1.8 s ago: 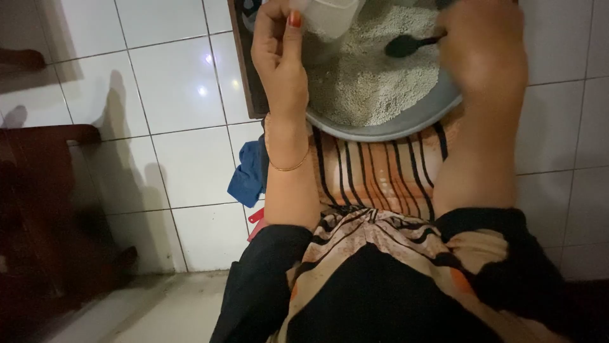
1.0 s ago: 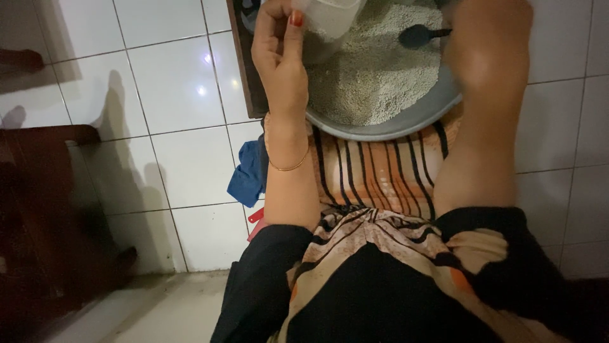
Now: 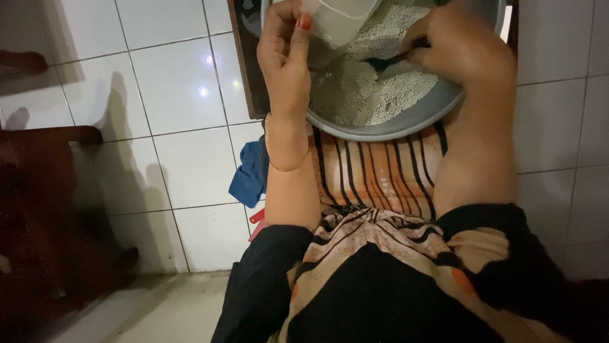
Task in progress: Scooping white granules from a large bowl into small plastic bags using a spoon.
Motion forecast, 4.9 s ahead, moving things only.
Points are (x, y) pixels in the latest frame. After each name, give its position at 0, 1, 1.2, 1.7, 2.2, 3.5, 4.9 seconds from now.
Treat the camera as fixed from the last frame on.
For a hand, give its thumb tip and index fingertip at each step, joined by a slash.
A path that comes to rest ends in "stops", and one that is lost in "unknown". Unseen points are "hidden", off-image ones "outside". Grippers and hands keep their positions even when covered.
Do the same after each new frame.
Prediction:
black plastic spoon: (396, 59) (484, 10) (490, 5) outside outside (411, 35) (387, 55)
small translucent plastic bag: (337, 24) (343, 14) (344, 11) (343, 17) (333, 15) (331, 19) (344, 0)
left hand: (302, 19)/(309, 22) (305, 16)/(309, 22) (307, 19)/(309, 23) (308, 15)/(312, 24) (294, 10)/(298, 11) (296, 17)/(300, 18) (308, 17)/(310, 23)
right hand: (414, 58)/(399, 50) outside unknown

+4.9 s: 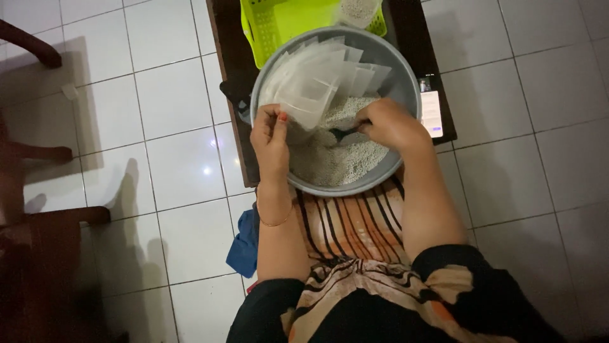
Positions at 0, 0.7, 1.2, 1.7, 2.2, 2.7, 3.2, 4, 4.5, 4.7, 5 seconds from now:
black plastic spoon: (348, 131) (346, 136) (354, 125) (359, 128) (389, 113) (376, 73) (346, 84) (381, 96) (366, 102) (363, 101) (356, 103)
small translucent plastic bag: (306, 101) (313, 102) (307, 102) (309, 103) (310, 105) (311, 109) (310, 111) (313, 103) (313, 104) (307, 109) (295, 108)
left hand: (282, 113)/(285, 116) (291, 112)/(291, 114) (283, 110)/(288, 115) (286, 111)/(287, 117) (285, 113)/(287, 119) (288, 117)/(290, 120) (287, 116)/(290, 119) (293, 114)/(291, 117) (291, 113)/(291, 114) (281, 110)/(285, 115) (268, 111)/(271, 112)
right hand: (365, 130)/(356, 126) (365, 137)/(354, 127) (370, 127)/(360, 121) (371, 128)/(363, 124) (406, 113)/(399, 106) (392, 69)/(387, 66) (372, 81)/(371, 82) (400, 100)/(395, 94) (385, 104)/(380, 101) (388, 104)/(376, 96) (379, 104)/(371, 103)

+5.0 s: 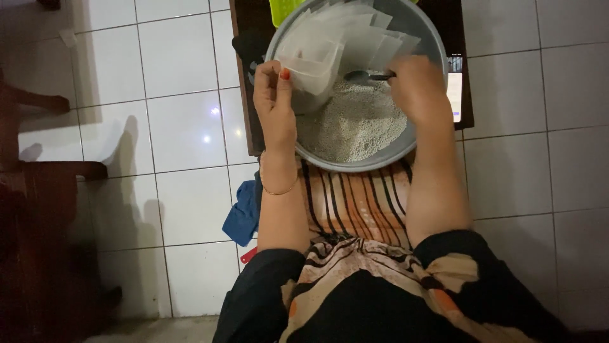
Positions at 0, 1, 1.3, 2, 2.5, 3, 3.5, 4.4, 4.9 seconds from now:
black plastic spoon: (374, 77) (364, 101) (368, 102) (358, 103) (346, 111) (342, 114) (357, 108) (396, 67) (373, 55)
small translucent plastic bag: (312, 72) (311, 74) (314, 70) (323, 72) (323, 73) (325, 75) (325, 75) (337, 82) (328, 80)
left hand: (283, 73)/(286, 74) (286, 73)/(289, 75) (288, 72)/(290, 77) (309, 79)/(294, 79) (304, 76)/(295, 78) (305, 75)/(297, 81) (301, 80)/(295, 81) (315, 88)/(310, 86) (306, 82)/(301, 82)
right hand: (398, 80)/(390, 79) (390, 99)/(375, 96) (384, 101)/(379, 96) (391, 108)/(371, 100) (370, 110)/(358, 105) (374, 112)/(352, 110) (375, 104)/(369, 103) (416, 68)/(420, 64) (404, 55)/(404, 57)

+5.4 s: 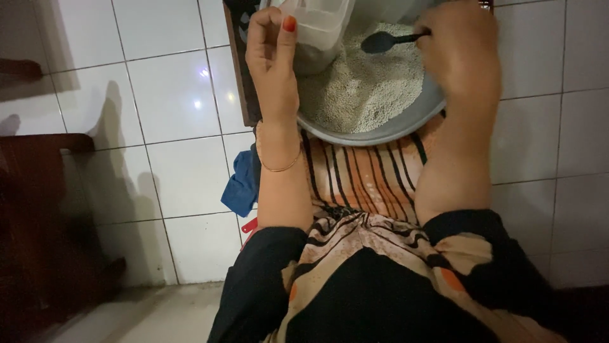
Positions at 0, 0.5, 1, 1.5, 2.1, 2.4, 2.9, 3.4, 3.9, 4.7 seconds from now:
black plastic spoon: (400, 39) (367, 68) (380, 66) (452, 33) outside outside outside outside outside outside
small translucent plastic bag: (317, 30) (320, 28) (320, 25) (336, 27) (345, 26) (340, 22) (334, 28) (361, 15) (354, 28) (336, 18)
left hand: (288, 27)/(286, 26) (291, 28)/(287, 29) (292, 29)/(288, 31) (308, 34)/(304, 33) (319, 35)/(315, 38) (310, 30)/(310, 34) (300, 26)/(302, 20) (333, 55)/outside (364, 90)/(329, 9) (350, 57)/(306, 8)
right hand: (425, 38)/(419, 36) (386, 66)/(380, 60) (401, 63)/(394, 56) (479, 22)/(476, 16) outside outside/(457, 3) (366, 20)/(367, 5) outside/(403, 2) (396, 8)/outside outside

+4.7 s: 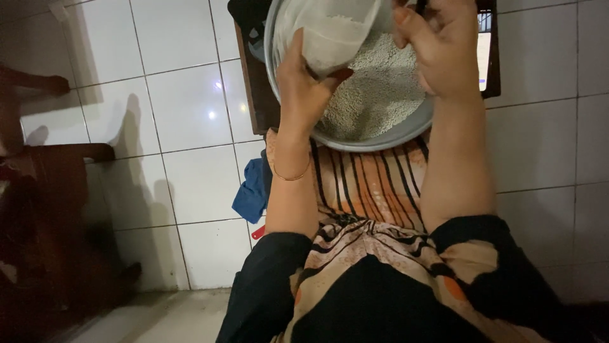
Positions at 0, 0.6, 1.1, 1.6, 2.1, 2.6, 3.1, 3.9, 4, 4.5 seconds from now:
black plastic spoon: (422, 6) (416, 16) (437, 23) (399, 39) (364, 57) (355, 75) (356, 95) (375, 83) (382, 78) (399, 67)
small translucent plastic bag: (337, 34) (350, 39) (367, 47) (336, 44) (328, 46) (329, 49) (331, 51) (332, 49) (332, 48) (325, 41)
left hand: (352, 70)/(310, 26) (332, 72)/(323, 24) (335, 74)/(338, 33) (343, 58)/(323, 21) (344, 57)/(321, 21) (341, 56)/(322, 23) (341, 60)/(324, 28) (339, 61)/(324, 28) (341, 59)/(324, 30) (341, 70)/(315, 32)
right hand: (394, 10)/(393, 1) (392, 17)/(385, 19) (418, 1)/(431, 34) (414, 63)/(399, 44) (405, 69)/(372, 55) (382, 70)/(372, 77) (380, 86)/(364, 89) (395, 78)/(382, 73) (404, 76)/(390, 68) (419, 64)/(411, 59)

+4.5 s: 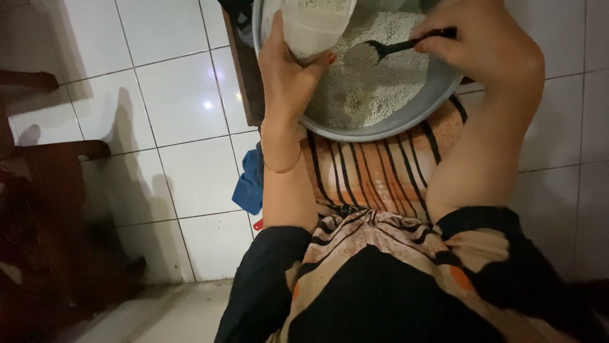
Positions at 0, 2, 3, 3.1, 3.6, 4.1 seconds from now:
black plastic spoon: (398, 47) outside (395, 45) (391, 61) (397, 39) (396, 30)
small translucent plastic bag: (316, 21) (321, 18) (327, 20) stops
left hand: (335, 52)/(305, 11) (343, 53)/(308, 2) stops
right hand: (419, 42)/(411, 37) outside (412, 49)/(406, 39) (414, 60)/(402, 52) (422, 37)/(415, 29) (417, 32)/(410, 27)

